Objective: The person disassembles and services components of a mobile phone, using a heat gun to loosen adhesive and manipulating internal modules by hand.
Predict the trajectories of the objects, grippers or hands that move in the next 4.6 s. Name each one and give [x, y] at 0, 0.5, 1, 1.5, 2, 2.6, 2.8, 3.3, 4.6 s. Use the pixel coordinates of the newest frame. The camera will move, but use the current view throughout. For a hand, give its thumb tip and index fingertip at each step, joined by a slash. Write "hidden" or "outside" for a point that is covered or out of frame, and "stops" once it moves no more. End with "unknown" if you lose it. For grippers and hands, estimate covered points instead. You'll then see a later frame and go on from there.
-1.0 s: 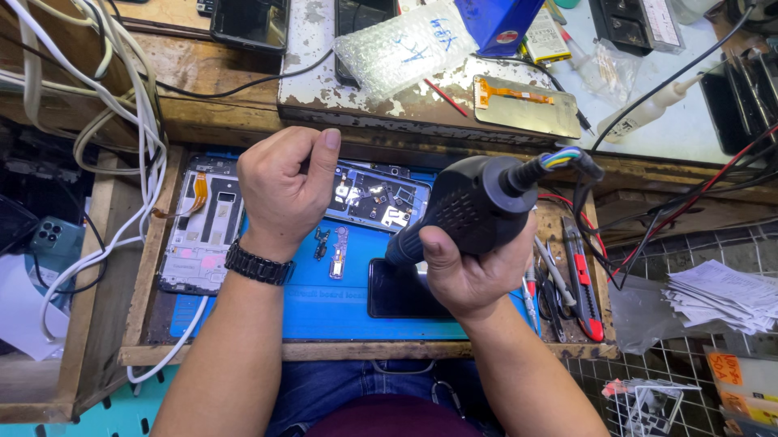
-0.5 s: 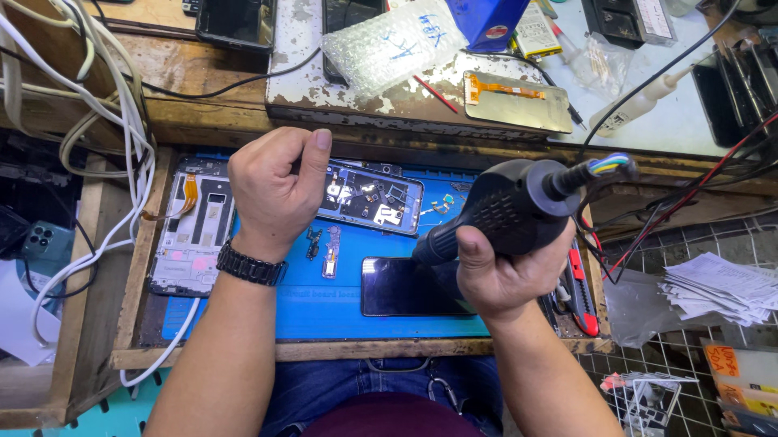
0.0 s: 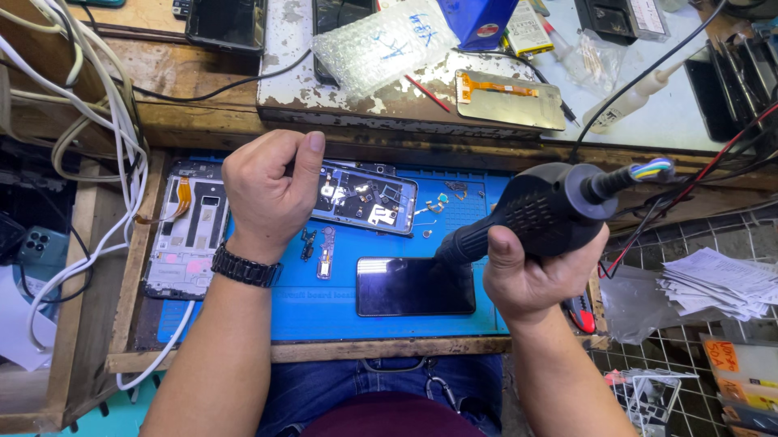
black heat gun: [543, 215] [569, 215] [543, 211] [473, 217] outside outside outside outside hidden
left hand: [320, 130]/[309, 157] [320, 129]/[311, 156] [317, 127]/[309, 153] [314, 128]/[308, 149] [318, 135]/[311, 153] [313, 137]/[307, 147] [300, 142]/[296, 150] [301, 153]/[296, 162] [342, 152]/[332, 169]
right hand: [491, 239]/[563, 193] [518, 240]/[586, 199] [489, 236]/[561, 186] [429, 253]/[479, 194] outside outside outside outside [495, 248]/[503, 227]

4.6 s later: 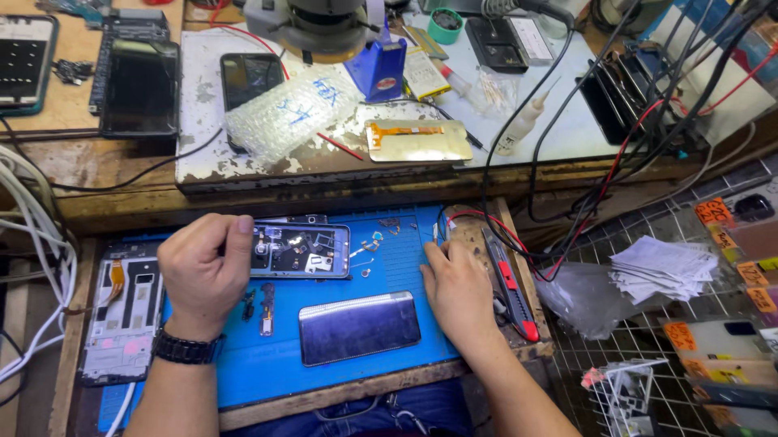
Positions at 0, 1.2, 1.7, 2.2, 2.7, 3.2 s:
left hand: [247, 211]/[243, 228] [313, 278]/[303, 277] [343, 355]/[334, 302] [341, 369]/[338, 304] [342, 366]/[331, 294] [344, 362]/[330, 299]
right hand: [425, 269]/[429, 249] [441, 339]/[444, 333] [433, 333]/[437, 334] [435, 330]/[438, 331] [433, 329]/[437, 332] [434, 331]/[437, 339]

